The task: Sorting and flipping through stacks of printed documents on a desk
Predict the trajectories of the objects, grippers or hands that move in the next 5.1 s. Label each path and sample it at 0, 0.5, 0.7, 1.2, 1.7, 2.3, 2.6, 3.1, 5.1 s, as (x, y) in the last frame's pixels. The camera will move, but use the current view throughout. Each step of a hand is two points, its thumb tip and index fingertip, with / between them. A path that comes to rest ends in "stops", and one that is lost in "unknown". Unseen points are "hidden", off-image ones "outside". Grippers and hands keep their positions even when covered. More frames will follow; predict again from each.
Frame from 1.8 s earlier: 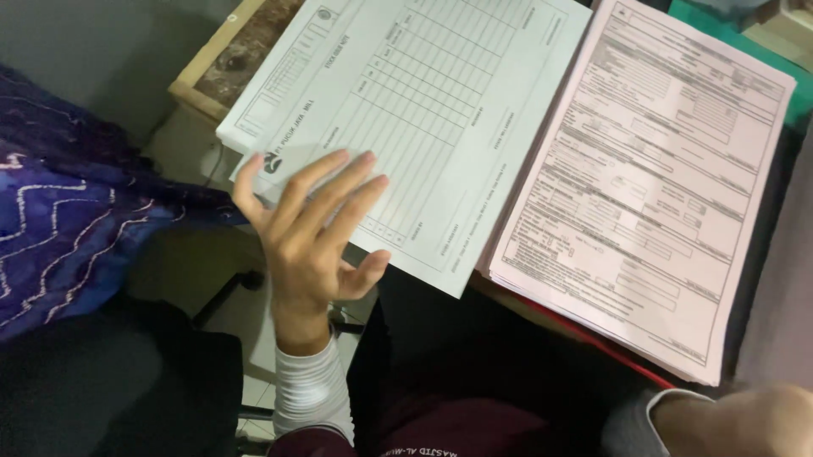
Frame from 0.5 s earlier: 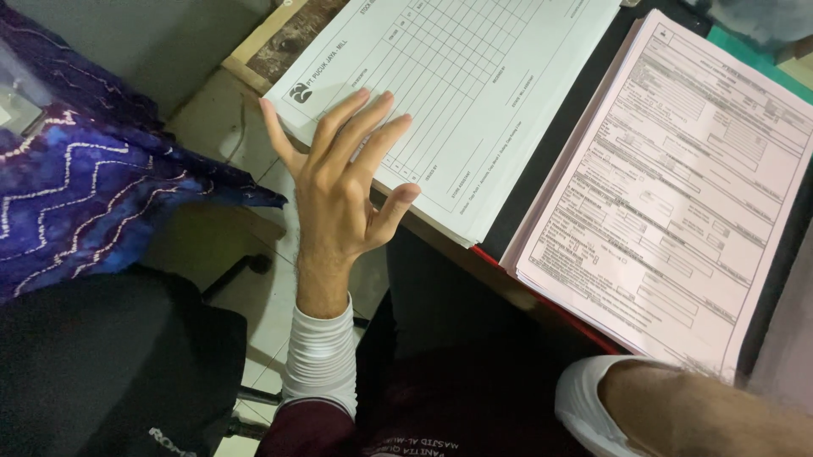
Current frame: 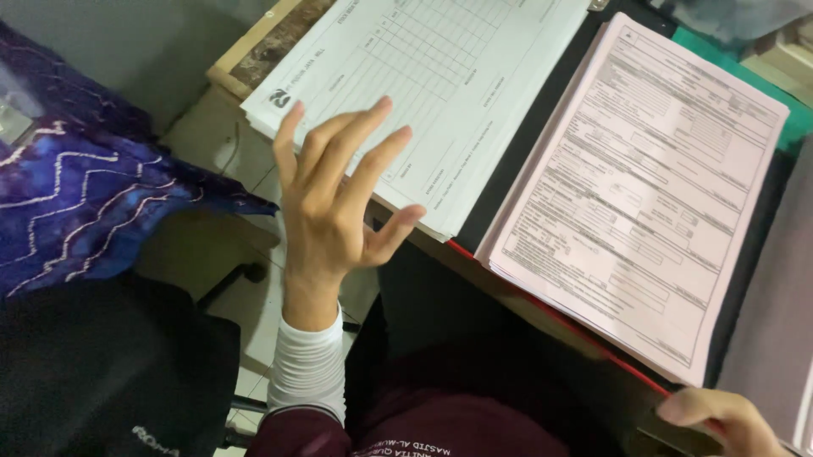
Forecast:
faintly printed pink form sheet: hidden outside outside outside outside (705, 207) (709, 209) (699, 210) (668, 201)
left hand: (424, 211)/(408, 136) (623, 300)/(615, 283) (614, 295)/(605, 279) (619, 297)/(602, 283) (614, 316)/(630, 293) (564, 250)/(608, 255) (603, 323)/(616, 279) (587, 295)/(599, 293) (718, 226)/(742, 159)

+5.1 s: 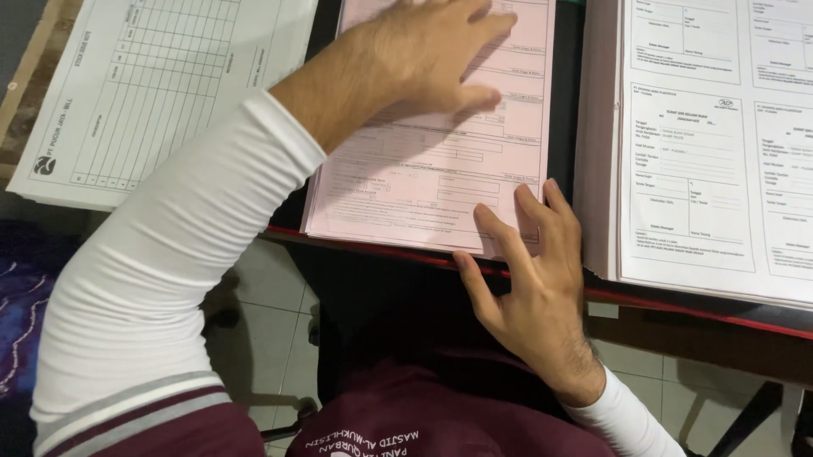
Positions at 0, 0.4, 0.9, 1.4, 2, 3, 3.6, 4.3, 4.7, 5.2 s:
left hand: (496, 104)/(498, 30) (435, 149)/(441, 31) unknown
right hand: (460, 252)/(481, 215) (462, 248)/(482, 212) (456, 249)/(479, 218) (459, 249)/(482, 215) (450, 279)/(478, 203) (425, 190)/(397, 107) (488, 196)/(396, 36) (481, 145)/outside (504, 221)/(407, 37) (481, 357)/(438, 176)

